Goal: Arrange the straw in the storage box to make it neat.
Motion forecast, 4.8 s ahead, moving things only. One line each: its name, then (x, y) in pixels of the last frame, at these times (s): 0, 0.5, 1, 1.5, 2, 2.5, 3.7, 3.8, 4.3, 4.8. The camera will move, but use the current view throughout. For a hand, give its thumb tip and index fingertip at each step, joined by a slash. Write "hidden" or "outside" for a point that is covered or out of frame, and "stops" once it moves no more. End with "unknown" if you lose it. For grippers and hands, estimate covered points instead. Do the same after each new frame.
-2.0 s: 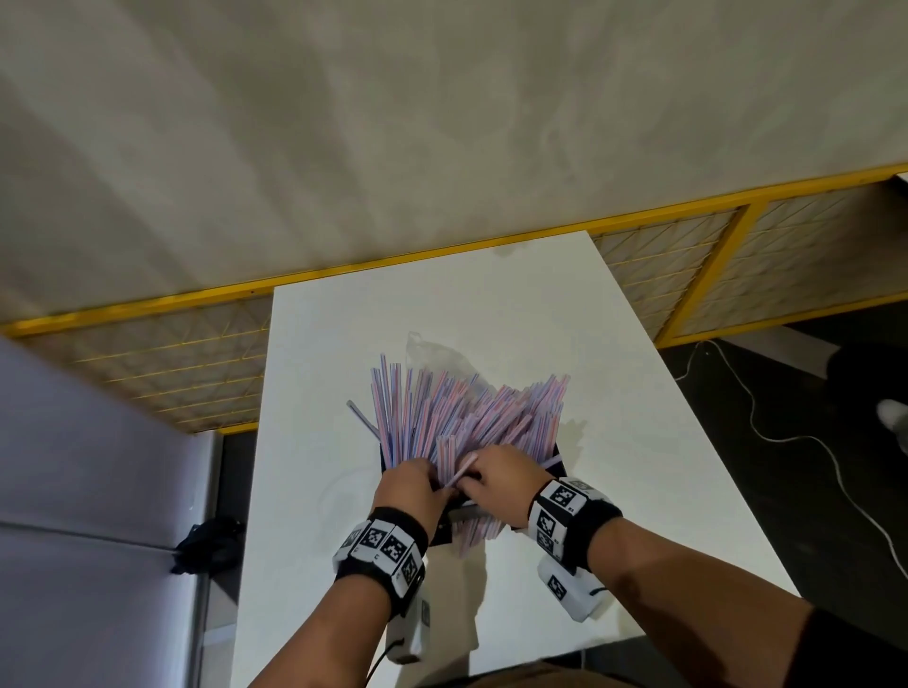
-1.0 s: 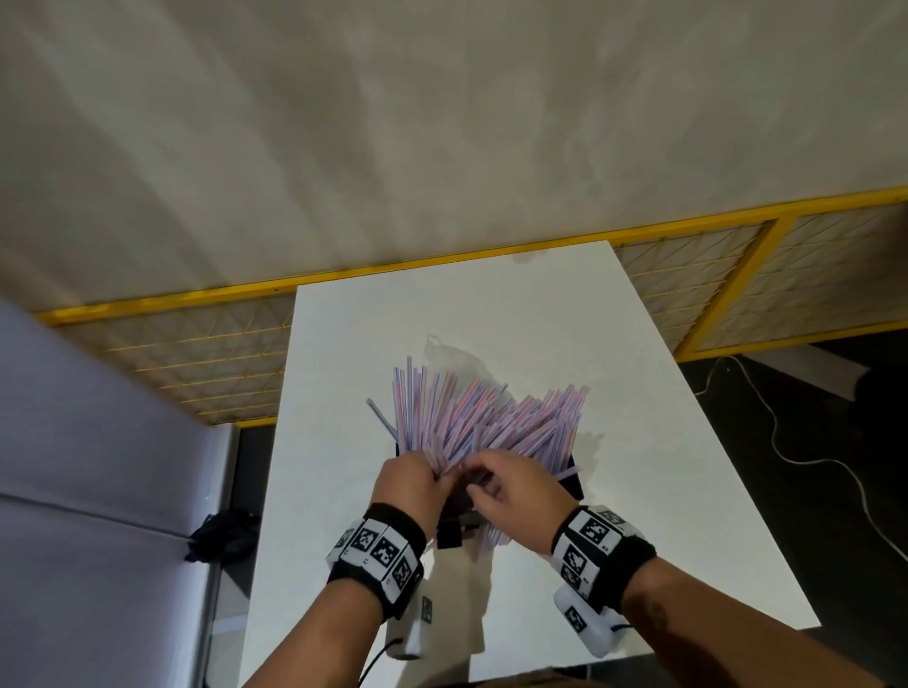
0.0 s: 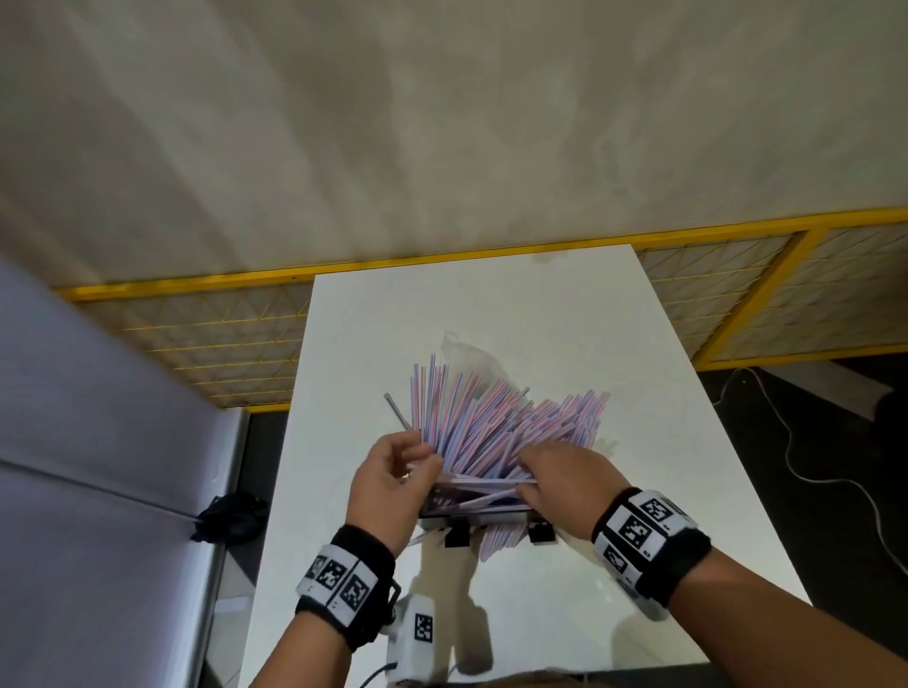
black storage box: (499, 489) (499, 489) (496, 481) (496, 477) (493, 473) (491, 471) (488, 490) stops
left hand: (435, 460)/(420, 439) (487, 494)/(477, 519) (486, 486)/(482, 490) (487, 486)/(473, 495) (485, 489)/(480, 493) (474, 489)/(462, 502) (454, 497)/(458, 497) (448, 492)/(456, 492) (480, 501)/(486, 505) (493, 498)/(491, 506)
right hand: (516, 476)/(526, 475) (487, 536)/(515, 516) (486, 556)/(501, 531) (495, 536)/(494, 523) (491, 521)/(490, 502) (502, 520)/(509, 486) (500, 520)/(505, 501) (501, 519)/(501, 498) (495, 552)/(496, 531) (503, 534)/(504, 514)

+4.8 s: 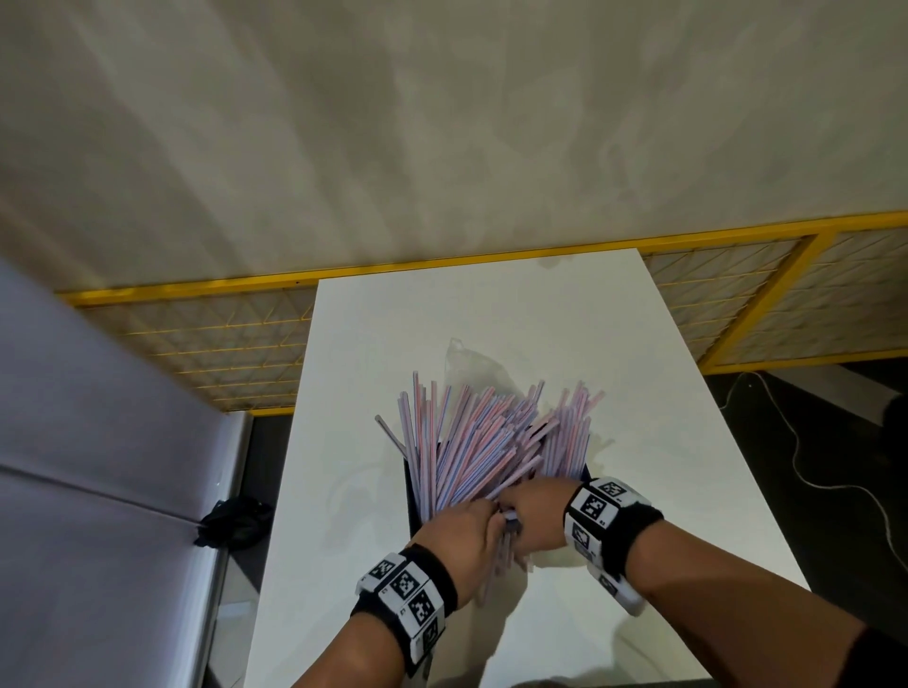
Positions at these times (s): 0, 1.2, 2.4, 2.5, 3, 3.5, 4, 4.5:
bunch of pink and blue striped straws: (482, 447) (485, 441) (484, 444) (477, 445) (455, 441) (458, 441) (464, 445) (466, 438)
black storage box: (497, 496) (495, 488) (502, 488) (501, 484) (502, 469) (501, 472) (500, 484) (502, 475)
left hand: (500, 509)/(498, 517) (506, 514)/(508, 510) (487, 525)/(484, 522) (490, 522)/(485, 519) (500, 520)/(497, 509) (494, 510)/(492, 489) (456, 516)/(458, 523) (451, 510)/(456, 517)
right hand: (510, 546)/(511, 524) (574, 464)/(545, 454) (509, 521)/(525, 516) (506, 521)/(517, 509) (497, 515)/(484, 496) (501, 514)/(498, 503) (560, 552)/(549, 548) (507, 526)/(524, 536)

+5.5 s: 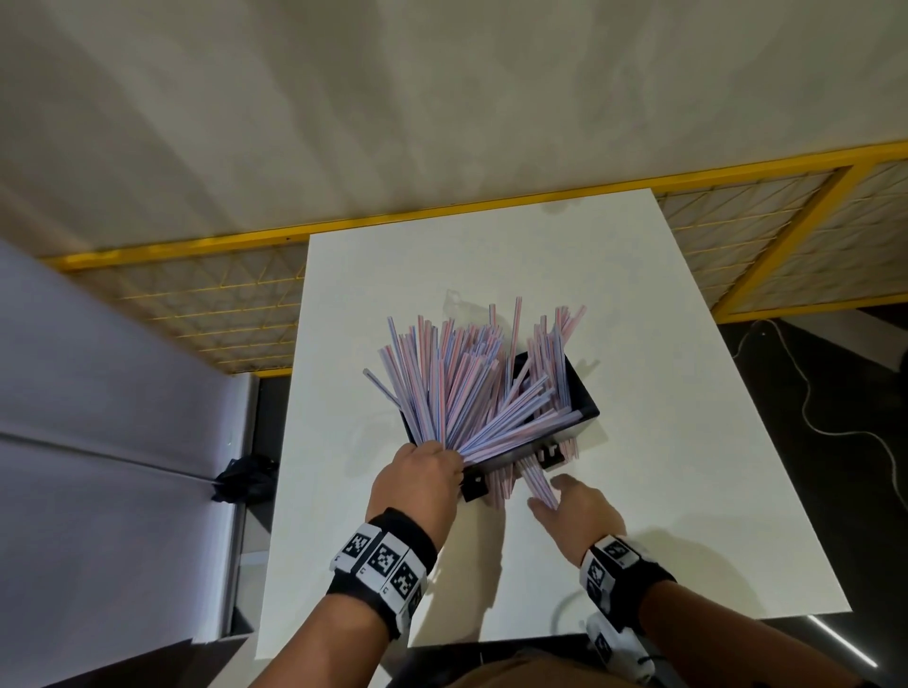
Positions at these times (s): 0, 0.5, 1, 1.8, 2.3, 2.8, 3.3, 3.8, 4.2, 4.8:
black storage box: (504, 427) (503, 426) (503, 424) (497, 439) stops
left hand: (451, 464)/(454, 476) (452, 462)/(454, 476) (453, 459)/(456, 472) (452, 474)/(452, 478) (413, 460)/(408, 421) (427, 457)/(426, 421) (418, 459)/(399, 391) (417, 406)/(403, 405) (461, 468)/(457, 460) (490, 476)/(481, 468)
right hand: (536, 494)/(551, 489) (527, 475)/(531, 478) (543, 509)/(560, 523) (592, 537)/(610, 543) (517, 421)/(522, 427) (508, 430)/(521, 438) (487, 467)/(485, 458) (472, 453)/(479, 461) (491, 476)/(503, 429) (508, 481)/(520, 462)

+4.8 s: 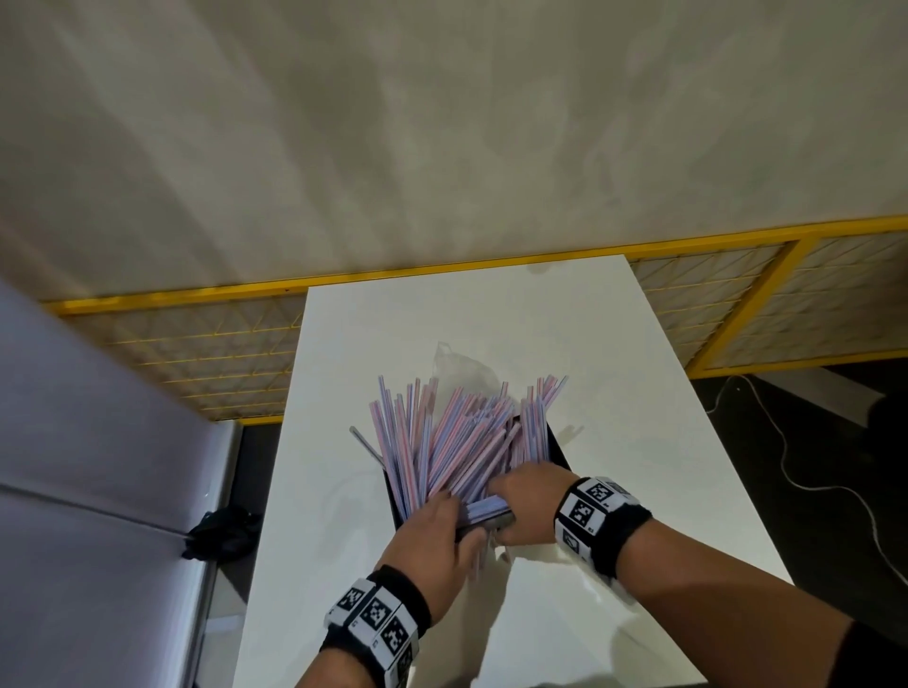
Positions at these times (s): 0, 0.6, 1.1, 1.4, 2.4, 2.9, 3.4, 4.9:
left hand: (479, 523)/(470, 515) (472, 514)/(470, 487) (468, 515)/(467, 510) (463, 516)/(468, 512) (437, 523)/(433, 516) (431, 542)/(433, 547) (430, 539)/(427, 548) (431, 532)/(429, 546)
right hand: (496, 530)/(507, 510) (494, 527)/(500, 499) (506, 527)/(500, 498) (513, 533)/(517, 521) (517, 557)/(526, 565) (484, 551)/(495, 565) (501, 566)/(513, 590) (513, 543)/(521, 550)

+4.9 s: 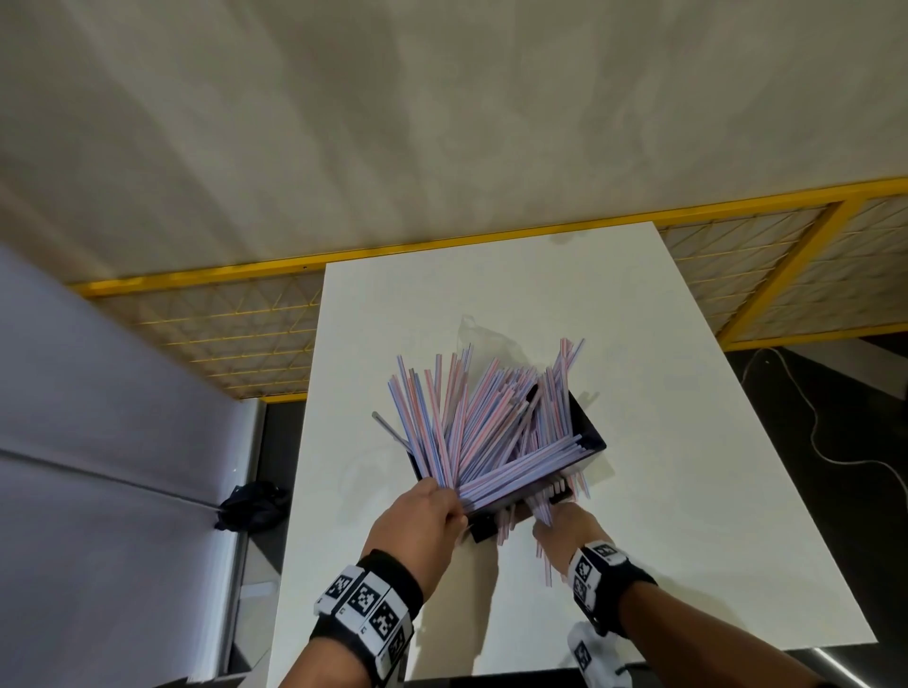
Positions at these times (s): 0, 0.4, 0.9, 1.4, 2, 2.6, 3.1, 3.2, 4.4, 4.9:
left hand: (461, 506)/(460, 519) (459, 504)/(458, 517) (456, 505)/(460, 506) (442, 494)/(449, 483) (436, 420)/(445, 420) (471, 485)/(469, 500) (456, 502)/(472, 506) (455, 506)/(477, 500) (551, 474)/(554, 457) (552, 430)/(544, 416)
right hand: (540, 517)/(549, 523) (569, 547)/(567, 551) (612, 584)/(612, 577) (597, 530)/(608, 535) (522, 469)/(531, 451) (514, 505)/(538, 492) (519, 530)/(534, 497) (517, 531)/(525, 496) (585, 411)/(599, 386) (560, 405)/(552, 387)

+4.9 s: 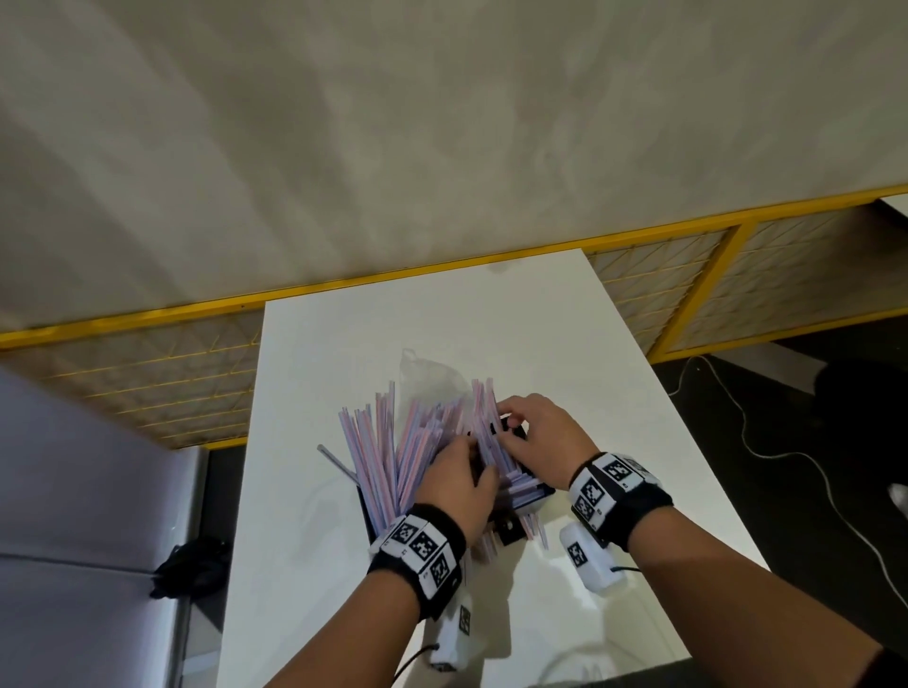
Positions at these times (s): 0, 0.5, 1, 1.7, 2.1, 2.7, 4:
bunch of pink and blue striped straws: (423, 445) (407, 448) (411, 449) (408, 447) (406, 447) (407, 447) (422, 473)
left hand: (492, 459)/(485, 445) (460, 462)/(453, 467) (475, 482)/(467, 485) (473, 478)/(465, 478) (463, 473)/(452, 485) (464, 472)/(451, 486) (402, 450)/(402, 451)
right hand: (500, 433)/(491, 415) (483, 463)/(492, 460) (473, 457)/(483, 464) (475, 468)/(469, 469) (479, 470)/(469, 474) (499, 472)/(491, 476) (446, 480)/(439, 450)

